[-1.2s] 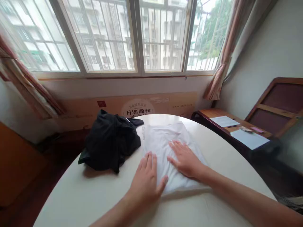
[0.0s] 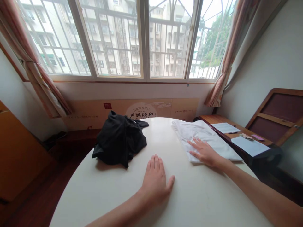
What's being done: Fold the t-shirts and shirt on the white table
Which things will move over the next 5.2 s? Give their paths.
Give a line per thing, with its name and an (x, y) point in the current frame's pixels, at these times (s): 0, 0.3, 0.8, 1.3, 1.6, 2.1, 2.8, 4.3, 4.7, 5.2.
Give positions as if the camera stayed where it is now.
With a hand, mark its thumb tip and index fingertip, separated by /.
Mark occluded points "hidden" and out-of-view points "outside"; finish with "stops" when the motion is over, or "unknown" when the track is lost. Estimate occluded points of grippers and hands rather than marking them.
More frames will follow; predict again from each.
black t-shirt with pink lettering: (118, 139) (118, 139) (118, 139) (118, 139) (118, 139) (118, 139) (129, 134) hidden (181, 158) (162, 158)
right hand: (189, 151)/(188, 141) (188, 152)/(187, 141) (187, 153)/(184, 145) (171, 133)/(171, 128) (172, 134)/(175, 128) (178, 145)/(177, 138) (176, 149)/(177, 139) unknown

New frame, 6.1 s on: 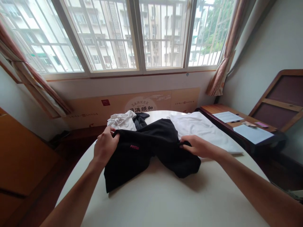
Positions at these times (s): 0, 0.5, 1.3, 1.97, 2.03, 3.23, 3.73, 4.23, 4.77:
black t-shirt with pink lettering: (149, 146) (164, 147) (156, 149) (172, 148) (173, 155) (169, 166) (163, 164) (165, 161) (166, 161)
left hand: (118, 132)/(115, 131) (119, 132)/(119, 134) (156, 157)/(154, 145) (149, 163)/(149, 170) (148, 175)/(149, 180) (135, 106)/(132, 109) (137, 122)/(138, 116) (152, 133)/(153, 127) (151, 134)/(151, 128)
right hand: (181, 149)/(180, 145) (211, 114)/(203, 118) (177, 159)/(171, 134) (217, 128)/(216, 130) (216, 130)/(214, 135) (218, 123)/(220, 121) (187, 146)/(191, 145) (206, 140)/(214, 141) (194, 117)/(194, 118)

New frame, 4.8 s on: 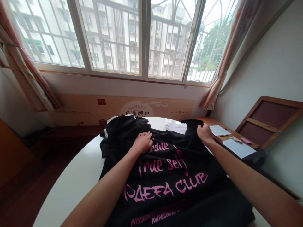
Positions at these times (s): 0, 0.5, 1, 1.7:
left hand: (151, 140)/(152, 134) (152, 141)/(151, 133) (152, 143)/(150, 134) (119, 125)/(111, 119)
right hand: (193, 127)/(193, 128) (198, 130)/(200, 126) (173, 134)/(175, 135) (169, 121)/(171, 121)

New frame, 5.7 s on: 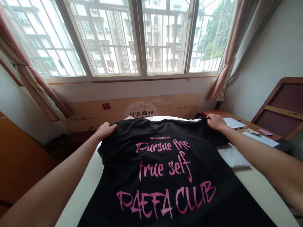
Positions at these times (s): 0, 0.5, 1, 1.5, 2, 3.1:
left hand: (117, 126)/(114, 128) (111, 118)/(110, 118) (102, 119)/(98, 121) (117, 119)/(116, 114) (156, 129)/(149, 124) (163, 140)/(161, 134)
right hand: (208, 121)/(206, 119) (208, 120)/(208, 119) (207, 119)/(206, 119) (195, 118)/(198, 113) (163, 129)/(167, 121) (200, 129)/(203, 126)

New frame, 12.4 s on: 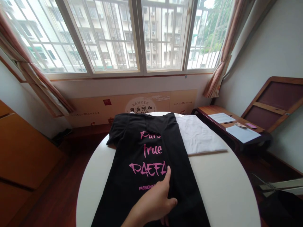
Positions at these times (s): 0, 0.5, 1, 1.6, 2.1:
left hand: (175, 202)/(166, 165) (169, 182)/(159, 158) (166, 178)/(167, 171) (164, 183)/(166, 172) (162, 188)/(165, 174)

